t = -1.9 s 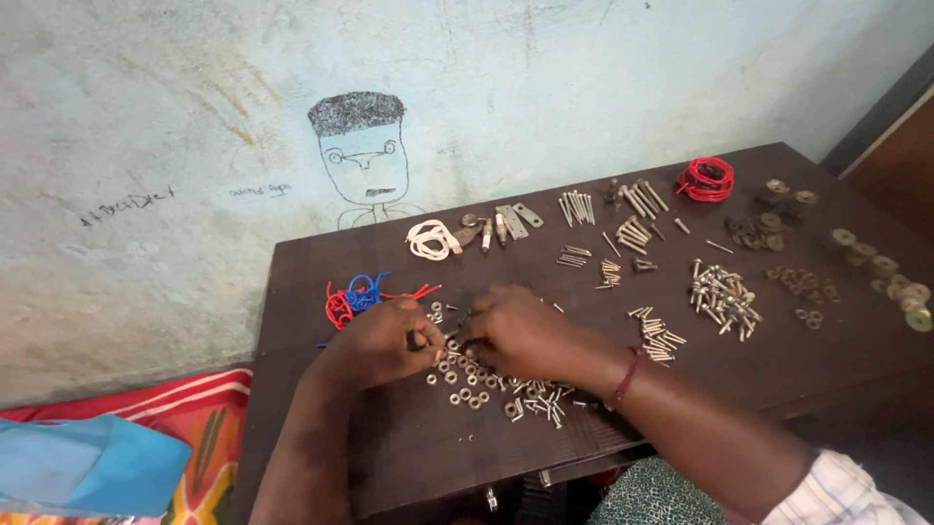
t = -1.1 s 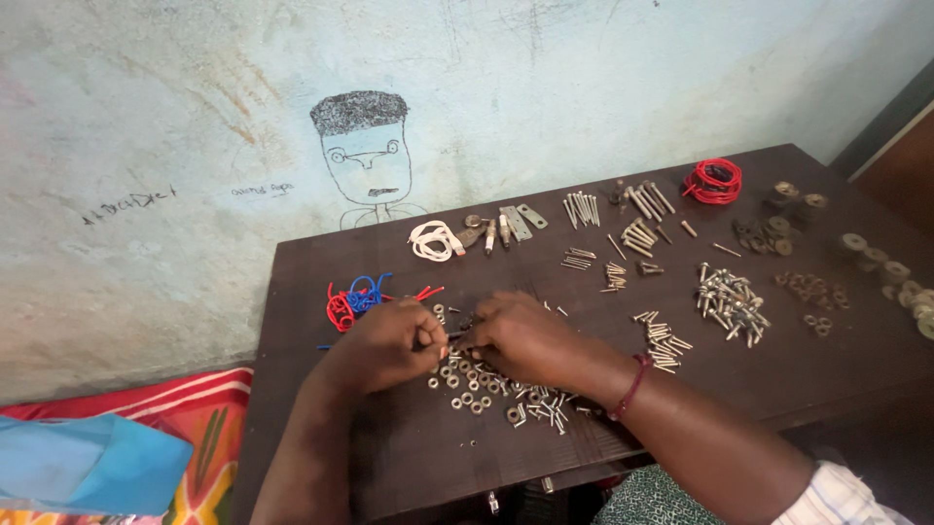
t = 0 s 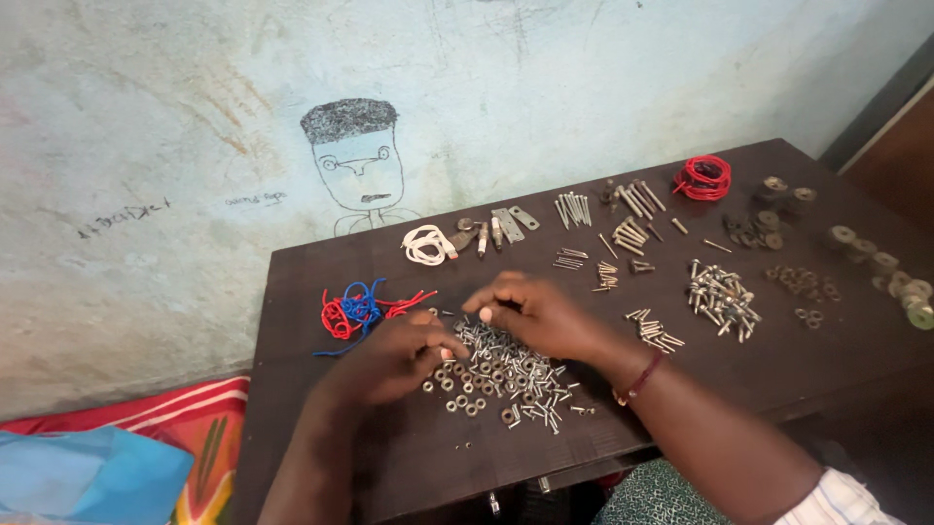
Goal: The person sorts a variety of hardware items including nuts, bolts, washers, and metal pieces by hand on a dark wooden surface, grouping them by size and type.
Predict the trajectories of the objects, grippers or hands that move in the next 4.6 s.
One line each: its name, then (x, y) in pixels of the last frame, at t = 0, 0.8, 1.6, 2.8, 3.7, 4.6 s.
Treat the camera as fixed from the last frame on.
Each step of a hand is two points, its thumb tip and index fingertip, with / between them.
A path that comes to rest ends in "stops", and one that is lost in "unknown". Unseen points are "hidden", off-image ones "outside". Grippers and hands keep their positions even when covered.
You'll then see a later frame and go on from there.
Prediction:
bunch of dark rusty nuts: (498, 331) (514, 334) (506, 346) (522, 344) (519, 351) (527, 323)
small handful of rusty nuts: hidden hidden (431, 350) (441, 376) (441, 364) (438, 329)
left hand: (447, 358)/(464, 353) (455, 373)/(466, 361) (451, 363)/(454, 347) (459, 390)/(463, 374) (457, 377)/(461, 360) (457, 337)/(459, 321)
right hand: (484, 318)/(471, 310) (492, 358)/(483, 345) (498, 372)/(486, 363) (510, 370)/(497, 362) (509, 378)/(492, 371) (507, 349)/(493, 336)

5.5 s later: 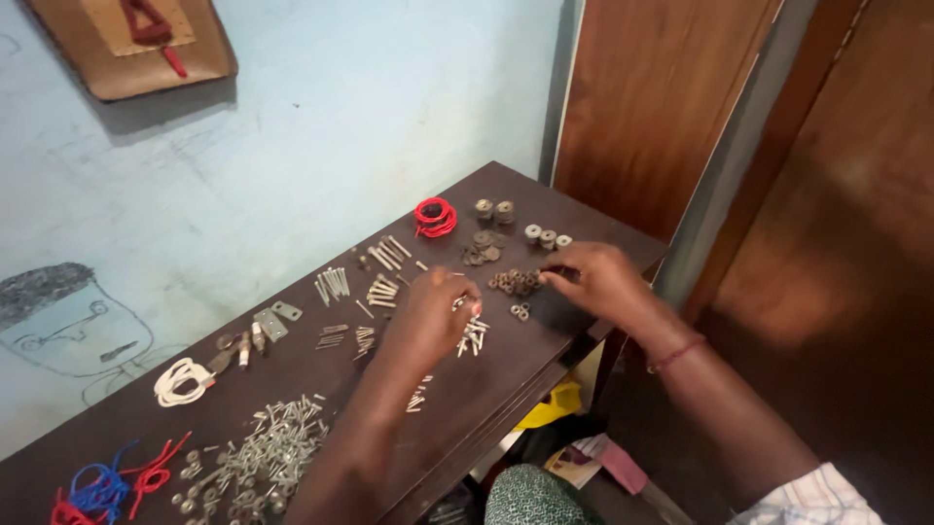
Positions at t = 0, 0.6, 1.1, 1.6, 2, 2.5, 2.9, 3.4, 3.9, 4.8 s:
bunch of dark rusty nuts: (552, 273) (524, 279) (525, 284) stops
small handful of rusty nuts: (458, 303) (488, 297) (508, 292) (509, 288) hidden hidden hidden hidden hidden hidden
left hand: (477, 307)/(474, 300) (515, 288)/(509, 281) (510, 297)/(504, 278) (511, 300)/(505, 278) (391, 346)/(399, 337) (230, 448)/(237, 438) (222, 454)/(228, 444) (223, 463)/(225, 453) (265, 473)/(271, 464) (269, 411)/(267, 392)
right hand: (544, 280)/(546, 264) (531, 285)/(528, 274) (540, 287)/(537, 278) (550, 281)/(547, 270) (529, 298)/(526, 286) (389, 444)/(378, 433) (344, 524)/(335, 497) outside/(293, 511) outside/(309, 511) (330, 381)/(320, 358)

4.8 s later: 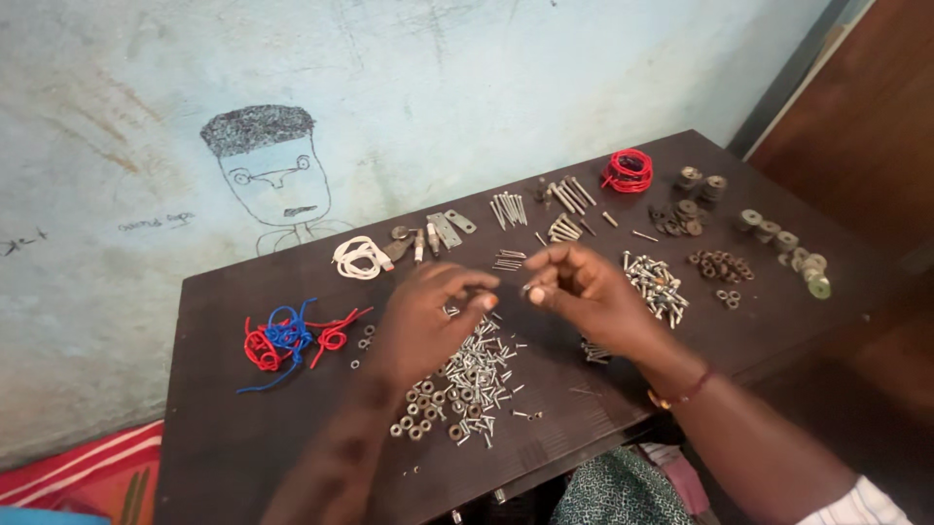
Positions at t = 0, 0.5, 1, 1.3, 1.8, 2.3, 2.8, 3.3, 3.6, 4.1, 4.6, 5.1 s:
small thin screw: (525, 290) (531, 271) (547, 285) (545, 289) (539, 291) hidden hidden hidden hidden hidden hidden hidden
left hand: (494, 302)/(492, 282) (522, 277)/(521, 264) (510, 306)/(503, 305) (479, 298)/(490, 296) (444, 320)/(448, 315) (419, 312)/(444, 302) (418, 315)/(435, 310) (422, 318)/(423, 322) (426, 307)/(427, 311) (502, 292)/(500, 286) (432, 295)/(436, 298) (419, 314)/(427, 320)
right hand: (537, 294)/(531, 267) (533, 272)/(538, 251) (557, 295)/(557, 266) (559, 295)/(561, 271) (561, 278)/(562, 272) (519, 327)/(473, 306) (515, 354)/(491, 342) (493, 314)/(482, 309) (484, 312)/(482, 307) (512, 278)/(501, 269) (507, 289)/(500, 281) (498, 302)/(499, 295)

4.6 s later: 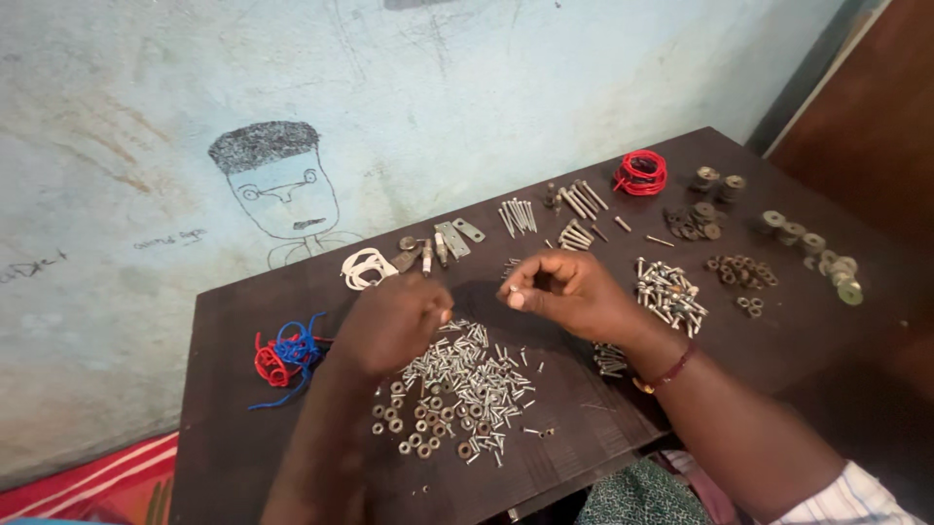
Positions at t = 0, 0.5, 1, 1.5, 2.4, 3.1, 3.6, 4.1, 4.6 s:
short silver screw: (506, 293) (503, 298) (495, 308) (490, 304) (499, 292) (633, 345) (633, 367) stops
left hand: (440, 308)/(444, 310) (427, 326)/(436, 332) (416, 336)/(417, 346) (432, 327)/(438, 329) (492, 312)/(490, 292) (580, 368)/(577, 354) (599, 415)/(603, 381) (599, 416)/(605, 376) (568, 388)/(576, 372)
right hand: (515, 300)/(508, 292) (506, 313)/(508, 306) (499, 323)/(498, 315) (499, 318)/(491, 307) (510, 291)/(504, 290) (635, 351)/(639, 344) (641, 376)/(647, 360) (638, 376)/(648, 362) (645, 384)/(651, 364)

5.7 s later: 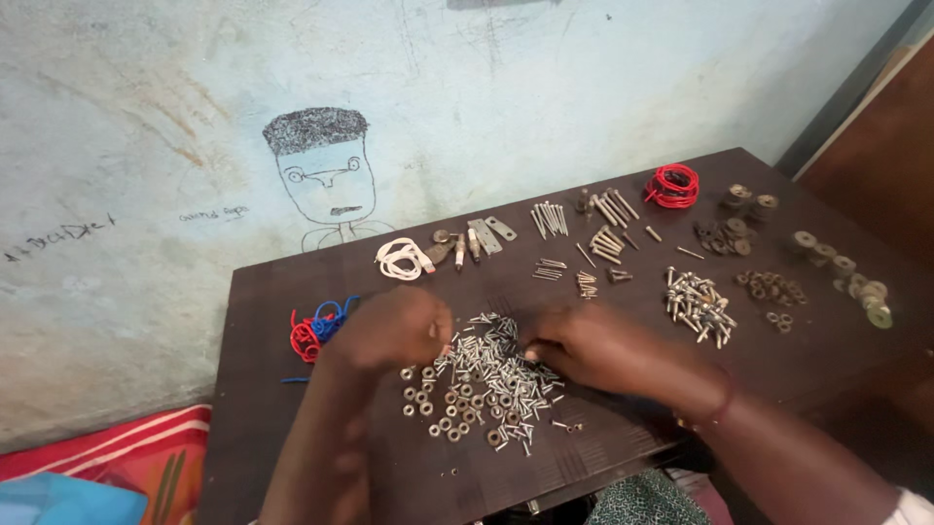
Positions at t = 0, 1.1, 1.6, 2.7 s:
left hand: (432, 342)/(436, 345) (450, 346)/(453, 352) (457, 357)/(451, 357) (457, 346)/(457, 347)
right hand: (533, 356)/(525, 346) (517, 326)/(503, 312) (528, 352)/(508, 347) (519, 338)/(513, 330)

